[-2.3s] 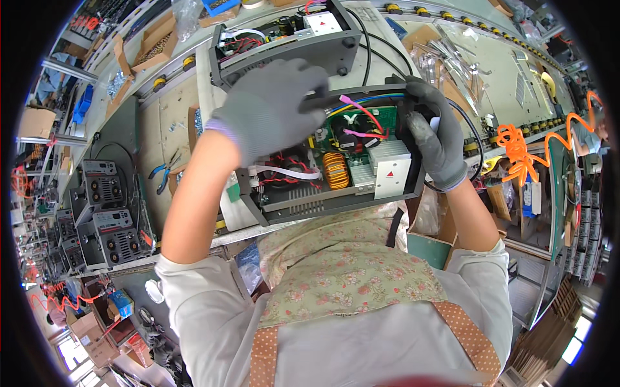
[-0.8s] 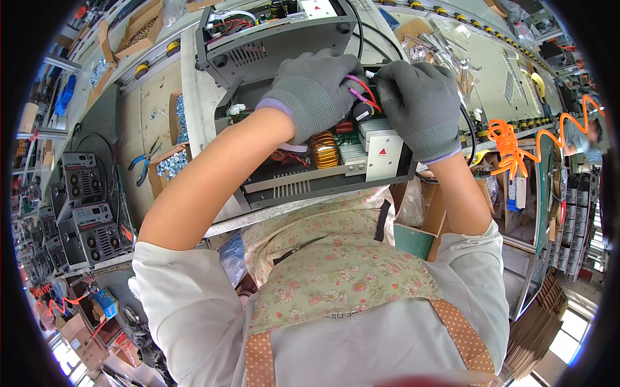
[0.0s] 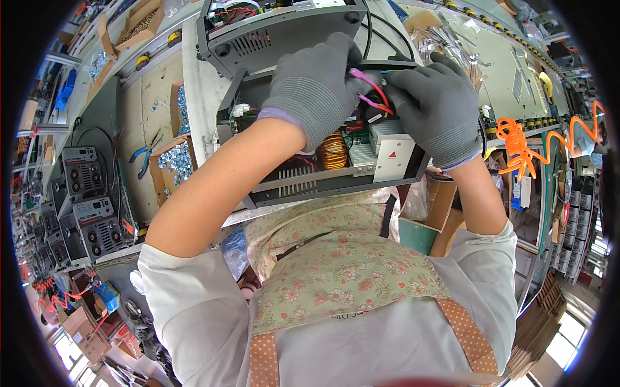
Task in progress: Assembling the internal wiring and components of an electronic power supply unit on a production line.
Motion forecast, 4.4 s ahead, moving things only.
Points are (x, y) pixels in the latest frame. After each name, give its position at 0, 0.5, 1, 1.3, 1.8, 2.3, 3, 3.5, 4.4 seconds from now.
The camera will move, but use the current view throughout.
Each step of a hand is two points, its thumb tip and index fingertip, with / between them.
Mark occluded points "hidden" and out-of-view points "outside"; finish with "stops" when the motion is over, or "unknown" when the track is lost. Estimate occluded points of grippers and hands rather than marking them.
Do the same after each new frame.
open grey power supply unit: (327, 135) (326, 137) (328, 133) (329, 129) (326, 113) (317, 92) (319, 98) (325, 106) (321, 106)
left hand: (369, 81)/(348, 58) (379, 142)/(343, 52) (381, 136)/(343, 47) (380, 128)/(341, 39) (340, 68)/(297, 31) (339, 21)/(334, 9) (352, 34)/(348, 30) (351, 45)/(347, 39) (355, 41)/(350, 35)
right hand: (393, 89)/(398, 84) (395, 101)/(400, 92) (393, 93)/(398, 87) (387, 77)/(386, 68) (353, 39)/(349, 28) (343, 32)/(345, 21) (374, 35)/(371, 24) (386, 35)/(388, 31) (381, 38)/(379, 33)

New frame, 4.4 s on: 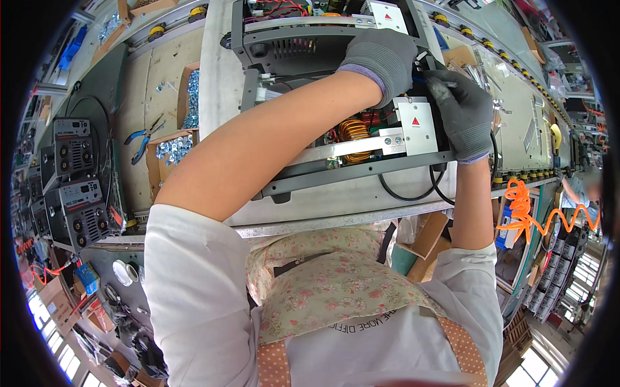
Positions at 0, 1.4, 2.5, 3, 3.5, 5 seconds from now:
open grey power supply unit: (349, 131) (346, 120) (356, 117) (344, 113) (343, 112) (517, 140)
left hand: (401, 70)/(396, 61) (401, 70)/(392, 61) (195, 133)/(183, 122) (393, 64)/(383, 53) (387, 63)/(378, 48) (408, 166)/(411, 144)
right hand: (433, 80)/(431, 72) (424, 86)/(431, 72) (481, 154)/(493, 134) (418, 92)/(420, 75) (420, 93)/(421, 77) (380, 200)/(379, 192)

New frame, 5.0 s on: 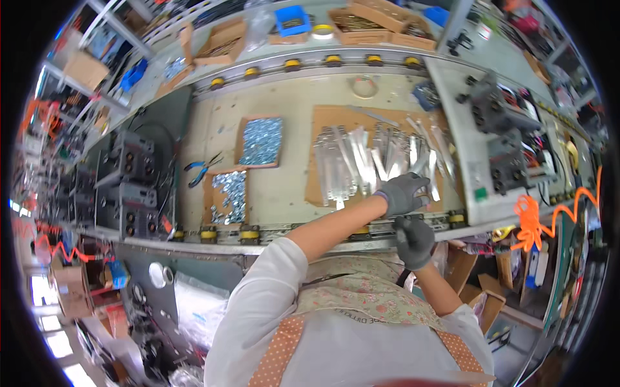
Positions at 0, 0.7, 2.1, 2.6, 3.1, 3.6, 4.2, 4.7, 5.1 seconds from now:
dark green conveyor pallet: (145, 160) (142, 170) (342, 156) (347, 154) stops
open grey power supply unit: (126, 210) (126, 210) (405, 191) (429, 223) (432, 204) (390, 200) (389, 203) (368, 210) (389, 208)
open grey power supply unit: (124, 160) (124, 160) (124, 160) (124, 160) (124, 160) (124, 160) (390, 106) (472, 50) (394, 58)
left hand: (425, 203)/(428, 186) (178, 202)/(167, 198) (413, 234)/(417, 216) (423, 274)/(419, 258) (370, 221)/(376, 203) (301, 200)/(317, 166) (350, 260)/(331, 251) (355, 263)/(335, 256) (357, 260)/(340, 252)
right hand: (400, 232)/(398, 223) (391, 219)/(385, 212) (469, 204)/(467, 192) (492, 231)/(484, 217) (465, 239)/(467, 194) (341, 242)/(333, 215) (412, 128)/(417, 109) (463, 73)/(461, 70) (353, 101)/(348, 95)

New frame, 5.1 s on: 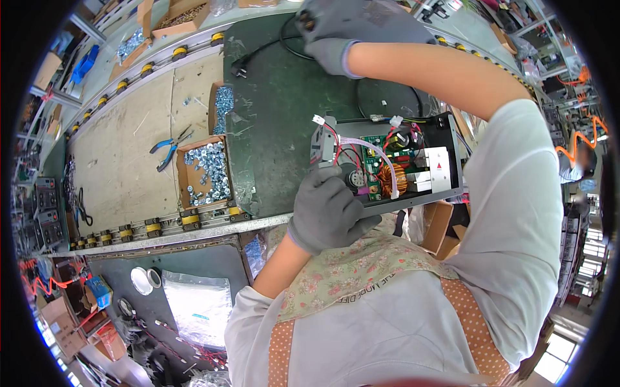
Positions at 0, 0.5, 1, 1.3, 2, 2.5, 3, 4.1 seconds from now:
open grey power supply unit: (386, 163) (366, 144) (357, 149) (358, 153) (363, 162) (365, 170) (369, 170) (369, 178)
open grey power supply unit: (363, 21) (329, 47) (338, 56) stops
left hand: (369, 218)/(352, 213) (339, 182)/(306, 176) (343, 208)/(314, 210) (361, 222)/(345, 196) (345, 108)/(342, 87) (382, 122)/(359, 118) (389, 119)/(370, 117) (394, 129)/(381, 119)
right hand: (327, 62)/(321, 57) (391, 64)/(391, 53) (415, 102)/(412, 88) (419, 117)/(420, 102) (405, 112)/(401, 103) (404, 117)/(399, 106) (408, 121)/(405, 110) (416, 123)/(420, 118)

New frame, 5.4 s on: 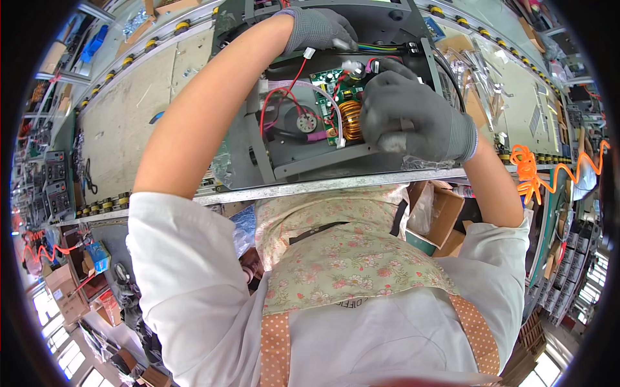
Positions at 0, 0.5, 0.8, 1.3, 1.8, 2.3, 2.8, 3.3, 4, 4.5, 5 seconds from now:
open grey power supply unit: (344, 111) (338, 95) (330, 93) stops
white flat ribbon cable: (318, 90) (314, 96) (217, 60) (216, 119) (226, 117) (232, 125) (251, 113) (252, 111) (245, 110) (236, 102) (230, 107)
left hand: (354, 50)/(351, 41) (293, 92)/(304, 66) (275, 89)/(286, 62) (255, 106)/(249, 88) (257, 106)/(261, 72) (267, 118)/(279, 110) (278, 143)/(278, 147) (281, 145)/(279, 150) (281, 139)/(269, 139) (229, 104)/(233, 87) (228, 106)/(236, 88)
right hand: (388, 137)/(375, 126) (399, 71)/(382, 46) (316, 62)/(319, 50) (296, 89)/(317, 75) (316, 96)/(326, 85) (303, 90)/(301, 78) (305, 95)/(303, 89) (303, 95)/(305, 92) (293, 93)/(288, 90) (292, 81)/(296, 69) (285, 100)/(294, 84)

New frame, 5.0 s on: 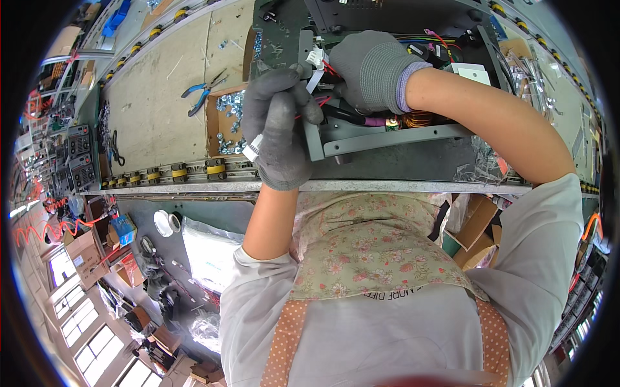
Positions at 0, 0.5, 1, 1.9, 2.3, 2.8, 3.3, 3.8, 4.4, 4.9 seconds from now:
open grey power supply unit: (397, 97) (397, 97) (397, 97) (397, 97) (399, 88) (397, 87) (393, 85) (402, 90) (402, 90) (396, 97)
white flat ribbon cable: (286, 111) (278, 117) (282, 107) (296, 104) (275, 99) (274, 103) (266, 94) (294, 98) (266, 101) (266, 96)
left hand: (279, 102)/(287, 77) (287, 109)/(302, 74) (321, 72)/(313, 50) (327, 58)/(331, 59) (250, 65)/(285, 49) (254, 65)/(287, 51) (248, 60)/(292, 46) (322, 82)/(308, 27) (308, 55)/(301, 50) (284, 58)/(285, 41)
right hand: (342, 89)/(351, 71) (347, 86)/(352, 69) (361, 74)/(349, 55) (371, 66)/(365, 49) (344, 74)/(346, 62) (337, 82)/(340, 69) (331, 85)/(337, 73) (333, 105)/(320, 89) (335, 45)/(338, 33) (333, 47)/(340, 40)

